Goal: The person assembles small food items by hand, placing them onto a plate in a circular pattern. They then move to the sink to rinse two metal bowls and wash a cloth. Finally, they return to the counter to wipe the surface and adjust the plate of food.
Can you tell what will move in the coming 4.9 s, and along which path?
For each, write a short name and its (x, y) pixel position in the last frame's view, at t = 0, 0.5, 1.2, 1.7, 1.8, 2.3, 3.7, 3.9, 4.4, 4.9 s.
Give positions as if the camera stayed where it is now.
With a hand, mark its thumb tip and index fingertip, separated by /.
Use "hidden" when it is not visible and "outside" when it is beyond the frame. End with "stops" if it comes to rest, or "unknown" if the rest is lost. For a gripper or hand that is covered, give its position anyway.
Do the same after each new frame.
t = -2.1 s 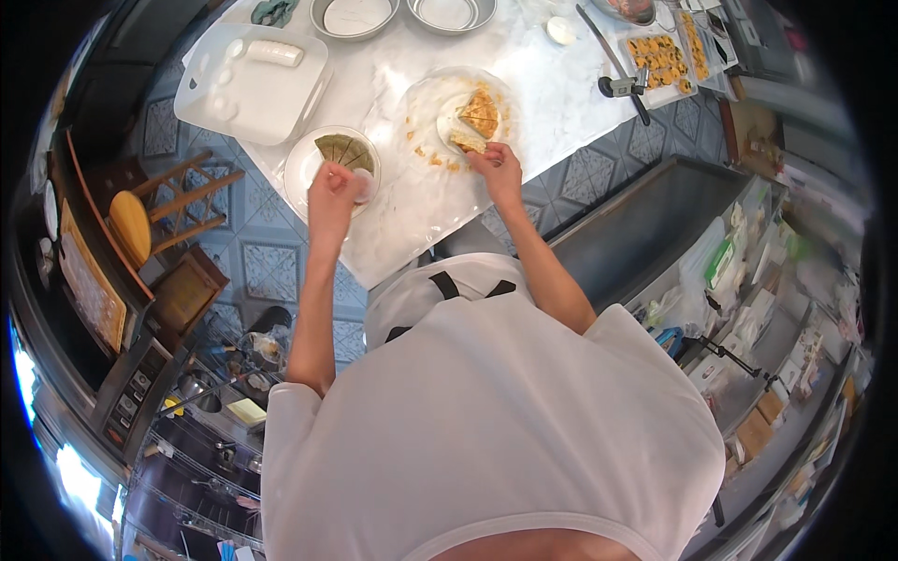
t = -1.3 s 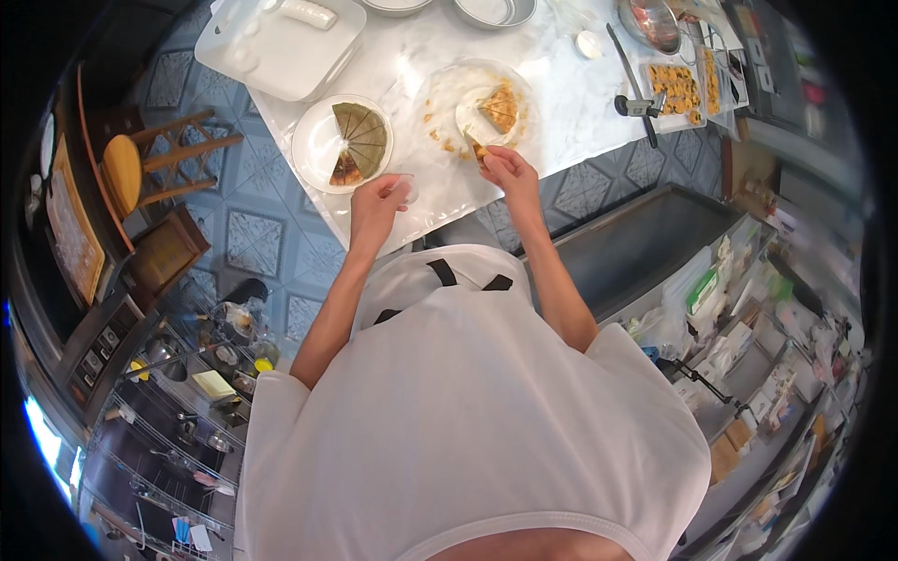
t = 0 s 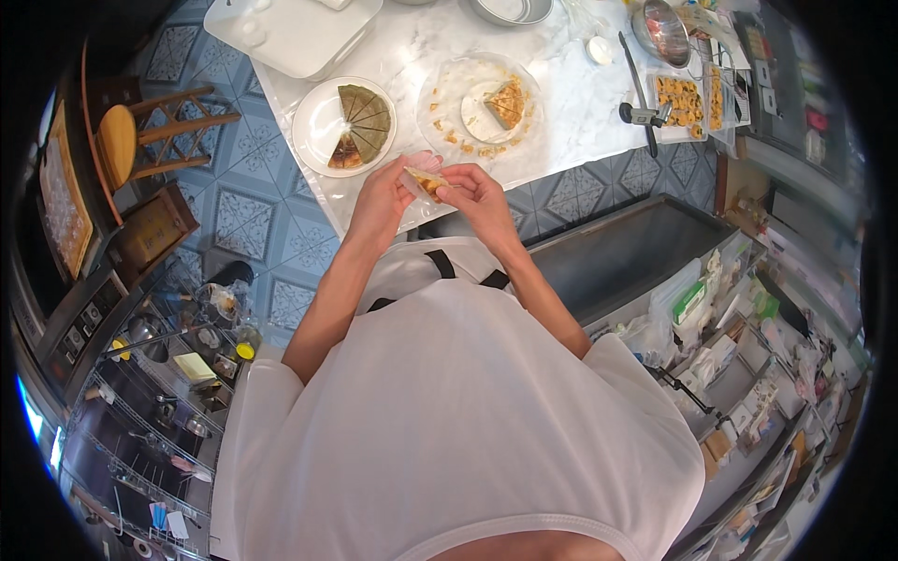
orange-topped cake slice: (427, 182) (431, 185) (431, 184) (354, 157) (329, 144) (327, 153) stops
orange-topped cake slice: (502, 114) (502, 114) (502, 114) (502, 114) (502, 114) (502, 114) (495, 114) (491, 122) (471, 146) (425, 150)
small translucent paper liner: (420, 171) (422, 174) (426, 177) (359, 166) (333, 149) hidden hidden hidden hidden hidden
small translucent paper liner: hidden hidden hidden hidden hidden (335, 116) (354, 128) (365, 143) (389, 154) (408, 162)
left hand: (401, 157)/(427, 156) (407, 161)/(434, 157) (389, 157)/(411, 150) (362, 159)/(363, 154) (339, 151)/(334, 145) (324, 93)/(318, 96) (344, 126)/(351, 128) (365, 141)/(360, 130) (394, 147)/(403, 138) (398, 151)/(417, 149)
right hand: (439, 190)/(442, 174) (444, 190)/(444, 174) (443, 190)/(445, 172) (397, 200)/(395, 171) (405, 199)/(405, 173) (431, 194)/(434, 178) (492, 129)/(511, 129) (489, 135)/(511, 128) (478, 156)/(464, 140) (432, 160)/(426, 142)

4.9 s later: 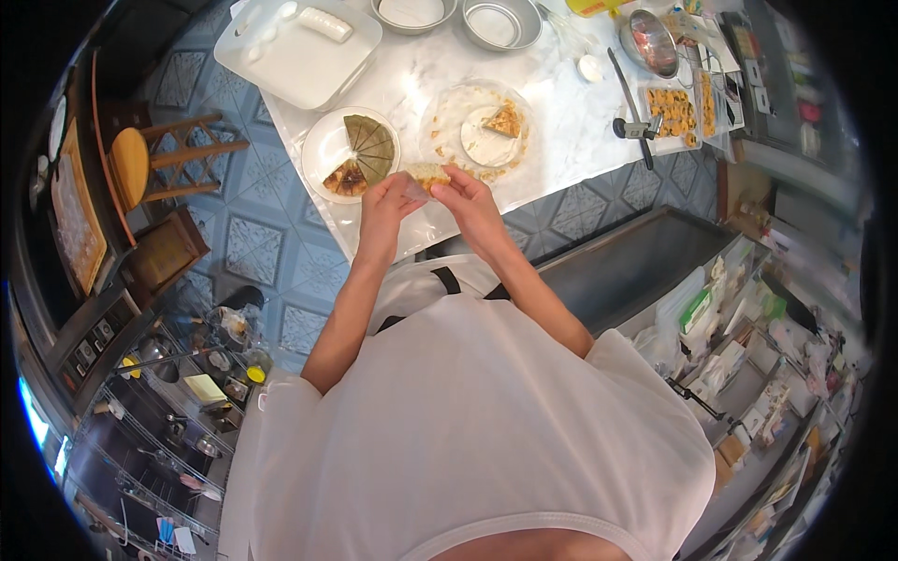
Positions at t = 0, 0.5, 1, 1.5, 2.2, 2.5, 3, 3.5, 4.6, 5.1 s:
orange-topped cake slice: (428, 175) (428, 192) (428, 193) (432, 193) (333, 167) (334, 168) (326, 174) stops
orange-topped cake slice: (502, 125) (502, 125) (502, 125) (502, 125) (502, 125) (502, 125) (502, 125) (502, 125) (497, 149) (438, 168)
small translucent paper liner: (413, 188) (413, 190) (413, 190) (422, 185) (337, 174) (335, 145) hidden hidden hidden hidden
small translucent paper liner: hidden hidden hidden hidden hidden hidden hidden (281, 41) (369, 168) (404, 173)
left hand: (402, 177)/(421, 175) (394, 174)/(418, 170) (396, 173)/(417, 168) (395, 175)/(420, 168) (339, 172)/(342, 162) (328, 152)/(329, 135) (289, 65)/(291, 61) (273, 53)/(280, 49) (369, 168)/(364, 157) (404, 165)/(396, 165)
right hand: (435, 185)/(428, 168) (436, 202)/(442, 186) (438, 202)/(444, 188) (437, 203)/(442, 182) (418, 213)/(420, 185) (435, 212)/(440, 192) (459, 209)/(465, 192) (514, 196)/(517, 190) (498, 163)/(511, 150) (455, 168)/(429, 156)

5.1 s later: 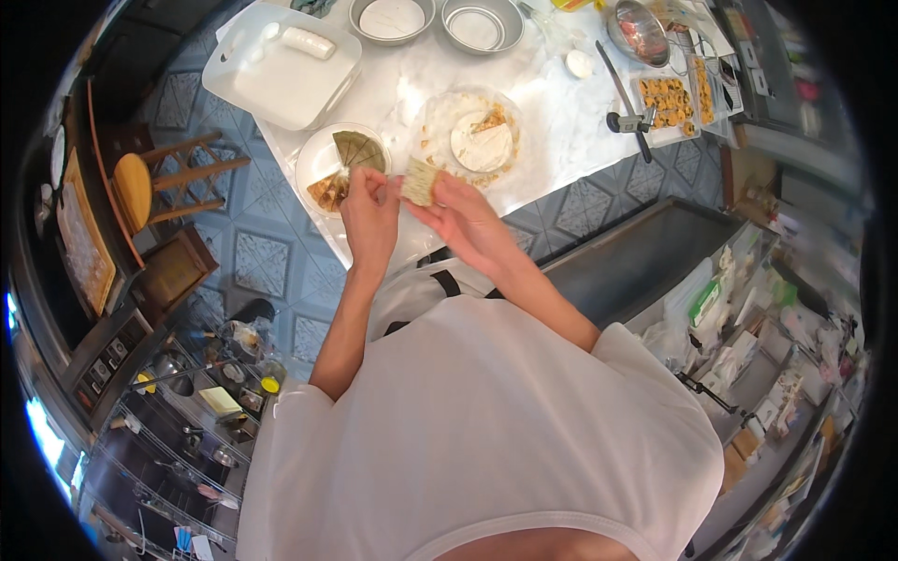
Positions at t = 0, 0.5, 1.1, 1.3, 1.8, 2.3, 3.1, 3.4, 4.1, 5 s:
orange-topped cake slice: (420, 182) (415, 185) (416, 196) (418, 196) (423, 198) (419, 199) (326, 167) (325, 176) (317, 176) (317, 176)
orange-topped cake slice: (488, 122) (488, 122) (488, 122) (488, 122) (488, 122) (488, 122) (488, 122) (488, 122) (488, 122) (484, 142)
small translucent paper liner: (393, 187) (404, 187) (403, 192) (404, 195) (409, 192) (409, 196) (330, 160) hidden hidden hidden
small translucent paper liner: hidden hidden hidden hidden hidden hidden hidden hidden (260, 46) (406, 208)
left hand: (392, 179)/(384, 179) (391, 181)/(405, 176) (385, 183)/(402, 175) (388, 182)/(400, 175) (389, 185)/(406, 177) (377, 187)/(397, 177) (318, 168)/(320, 155) (320, 168)/(318, 160) (253, 47)/(255, 49) (413, 204)/(404, 190)
right hand: (438, 180)/(414, 169) (425, 188)/(419, 175) (427, 205)/(428, 188) (429, 203)/(429, 188) (430, 207)/(432, 182) (427, 204)/(430, 193) (431, 221)/(433, 204) (439, 219)/(440, 203) (526, 151)/(531, 149) (492, 145)/(497, 130)

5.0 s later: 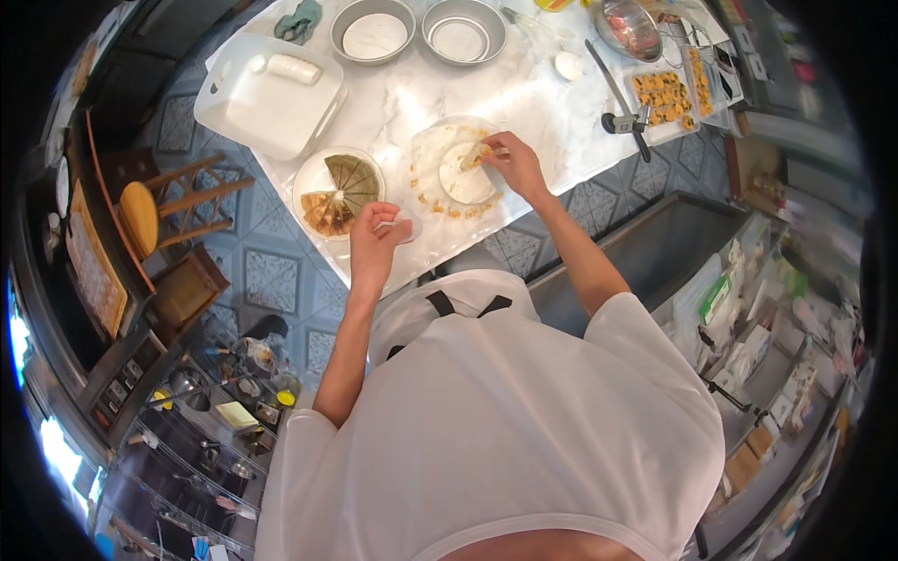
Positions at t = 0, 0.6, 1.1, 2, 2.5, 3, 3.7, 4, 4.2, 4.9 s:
orange-topped cake slice: (476, 156) (489, 166) (414, 193) (430, 217) (424, 217) (426, 220) (431, 221) (412, 207) (349, 186) (319, 189)
small translucent paper liner: (400, 229) (396, 218) (411, 218) (412, 209) (413, 212) (416, 211) (421, 218) (405, 208) (345, 189) hidden
left hand: (406, 224)/(397, 211) (397, 208)/(403, 201) (407, 208)/(417, 205) (393, 201)/(412, 193) (398, 204)/(418, 198) (399, 207)/(418, 202) (391, 207)/(416, 193) (365, 209)/(387, 195) (315, 211)/(327, 198) (324, 213)/(315, 204)
right hand: (485, 158)/(489, 142) (497, 176)/(498, 155) (429, 200)/(417, 186) (440, 219)/(436, 210) (435, 218)/(432, 210) (437, 223)/(437, 217) (440, 226)/(437, 210) (426, 207)/(421, 195) (357, 182)/(345, 165) (318, 177)/(305, 184)

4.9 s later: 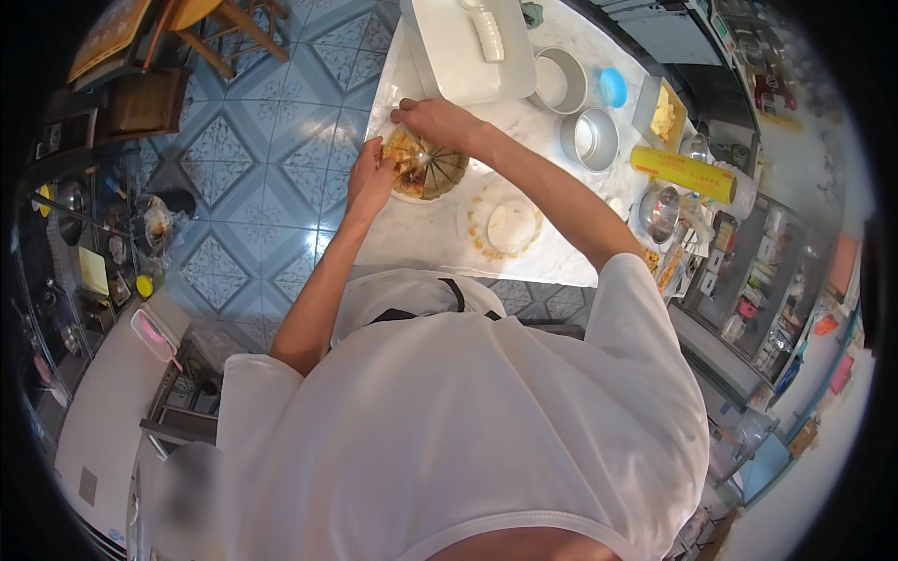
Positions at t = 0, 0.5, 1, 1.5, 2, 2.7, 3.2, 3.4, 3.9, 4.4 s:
left hand: (387, 156)/(380, 139) (396, 134)/(397, 113) (397, 126)/(400, 113) (365, 147)/(367, 130) (379, 169)/(371, 161) (379, 189)/(371, 182) (388, 139)/(389, 115) (400, 132)/(406, 109) (460, 211)/(452, 206) (493, 251)/(496, 241)
right hand: (417, 126)/(399, 119) (454, 149)/(463, 132) (433, 148)/(441, 126) (448, 169)/(461, 159) (433, 177)/(447, 167) (430, 199)/(439, 189) (444, 156)/(457, 141) (470, 168)/(482, 155) (525, 223)/(530, 222) (514, 211)/(518, 205)

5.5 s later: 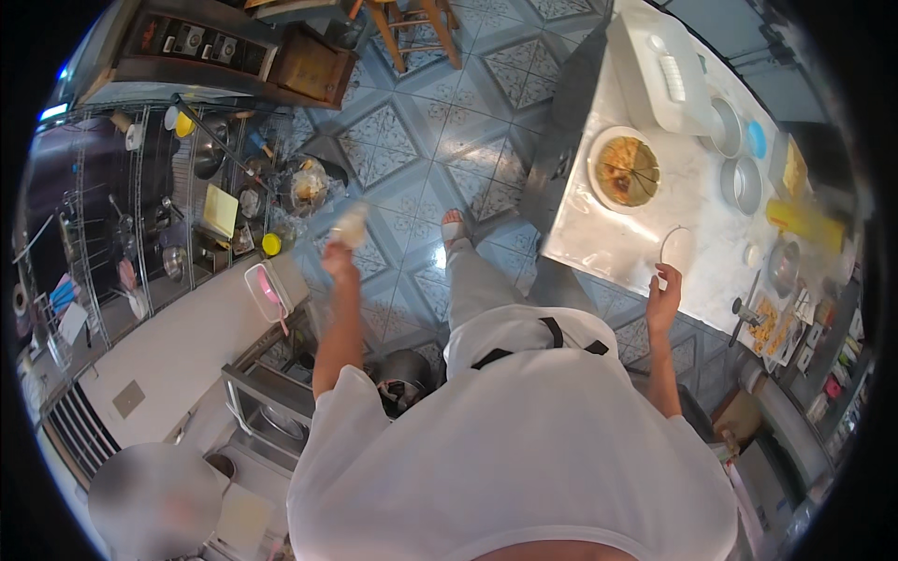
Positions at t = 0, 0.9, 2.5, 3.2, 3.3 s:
round cake pan base: (678, 251) (667, 251) (604, 276) (416, 345) (416, 344)
round metal cake pan: (723, 128) (723, 128) (554, 296) (417, 434) (415, 440)
round metal cake pan: (741, 184) (741, 184) (607, 279) (423, 332) (423, 332)
left hand: (334, 235)/(333, 232) (648, 246)/(640, 239) (540, 306)/(535, 308) (433, 441)/(440, 436) (432, 446)/(439, 441)
right hand: (655, 276)/(658, 264) (672, 266)/(672, 261) (661, 278)/(660, 279) (455, 347)/(464, 350) (456, 347)/(464, 349)

